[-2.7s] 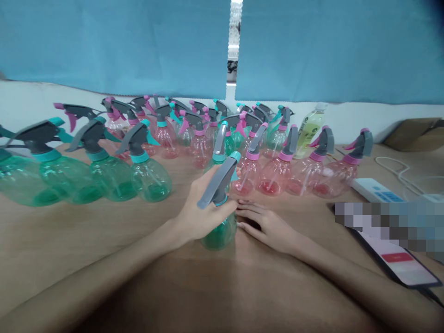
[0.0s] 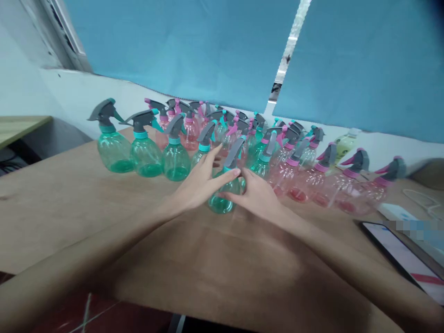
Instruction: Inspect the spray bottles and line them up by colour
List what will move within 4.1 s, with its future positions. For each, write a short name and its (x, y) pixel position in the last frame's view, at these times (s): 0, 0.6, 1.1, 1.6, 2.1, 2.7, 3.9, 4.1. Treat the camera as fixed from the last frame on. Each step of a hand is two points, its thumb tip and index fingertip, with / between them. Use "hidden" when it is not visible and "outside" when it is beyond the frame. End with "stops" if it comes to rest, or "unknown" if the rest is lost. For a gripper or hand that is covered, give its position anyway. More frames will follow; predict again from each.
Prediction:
green spray bottle: (227, 180) (232, 167) (231, 161) stops
green spray bottle: (261, 166) (261, 166) (261, 166) (259, 167) (266, 183) (267, 202) (262, 196) (263, 196)
left hand: (237, 171)/(226, 145) (215, 185)/(216, 184) (222, 196)/(223, 198) (249, 204)/(251, 206) (270, 184)/(258, 164) (283, 186)/(291, 171) (277, 185)/(283, 184) (279, 185)/(284, 180)
right hand: (222, 192)/(231, 171) (227, 174)/(238, 160) (246, 174)/(249, 162) (255, 166)/(270, 152) (259, 184)/(268, 179) (273, 234)/(270, 197) (279, 231)/(270, 204) (279, 229)/(270, 205)

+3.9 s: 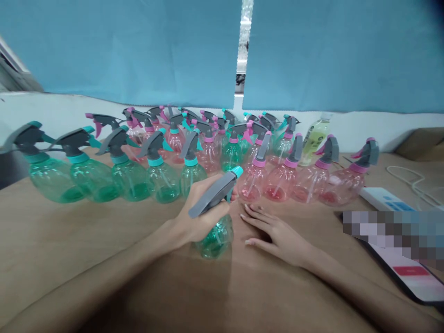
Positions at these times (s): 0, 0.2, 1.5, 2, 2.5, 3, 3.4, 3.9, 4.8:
left hand: (226, 204)/(233, 201) (228, 203)/(233, 197) (232, 204)/(228, 203) (234, 205)/(235, 199) (234, 206)/(236, 197) (232, 205)/(232, 203) (234, 201)/(233, 198) (241, 195)/(234, 198) (239, 196)/(238, 183)
right hand: (249, 246)/(240, 215) (250, 244)/(241, 216) (252, 238)/(243, 216) stops

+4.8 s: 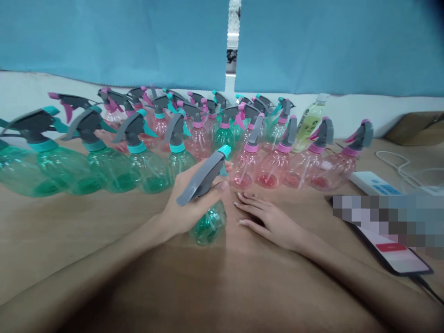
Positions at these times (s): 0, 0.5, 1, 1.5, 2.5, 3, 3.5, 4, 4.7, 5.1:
left hand: (227, 183)/(227, 170) (227, 183)/(225, 173) (229, 183)/(228, 172) (227, 182)/(228, 173) (232, 185)/(231, 171) (228, 198)/(231, 163) (224, 199)/(230, 167) (221, 199)/(233, 167) (219, 197)/(230, 178) (220, 198)/(228, 179)

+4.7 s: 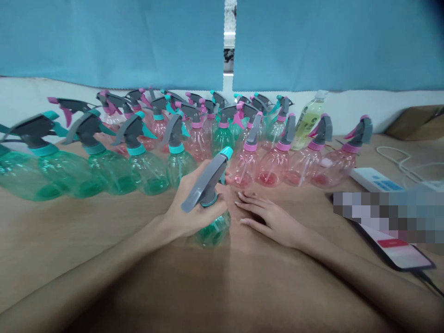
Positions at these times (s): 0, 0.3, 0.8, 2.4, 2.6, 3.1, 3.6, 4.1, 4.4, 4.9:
green spray bottle: (209, 208) (209, 209) (210, 208) hidden (210, 207) (210, 209) (210, 210) (213, 210) (209, 213) (206, 198)
left hand: (219, 197)/(229, 178) (219, 198)/(227, 179) (221, 198)/(231, 167) unknown
right hand: (243, 224)/(235, 203) (244, 225)/(234, 203) (243, 224)/(234, 203) (243, 224)/(234, 203) (243, 224)/(234, 203) (243, 224)/(234, 204) (243, 224)/(234, 204) (237, 240)/(236, 197) (215, 248)/(223, 195) (202, 216)/(212, 183)

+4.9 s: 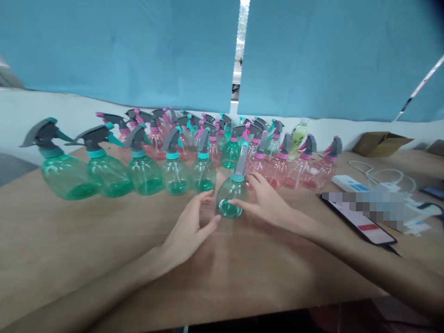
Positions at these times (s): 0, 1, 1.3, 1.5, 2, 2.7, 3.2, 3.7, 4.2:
green spray bottle: (234, 189) (230, 164) (234, 158) stops
pink spray bottle: (257, 166) (257, 166) (257, 166) (257, 164) (259, 173) (245, 205) (236, 198) stops
left hand: (217, 216)/(212, 194) (224, 210)/(230, 208) (236, 201)/(241, 200) (245, 194)/(251, 194) (258, 177)/(253, 168) (254, 186)/(259, 171) (242, 183)/(247, 175) (245, 182)/(245, 181) (243, 183)/(246, 179)
right hand: (232, 202)/(235, 179) (231, 173)/(236, 156) (267, 167)/(269, 162) (258, 166)/(264, 153) (255, 176)/(262, 168) (257, 239)/(251, 196) (261, 224)/(253, 198) (262, 224)/(253, 198) unknown

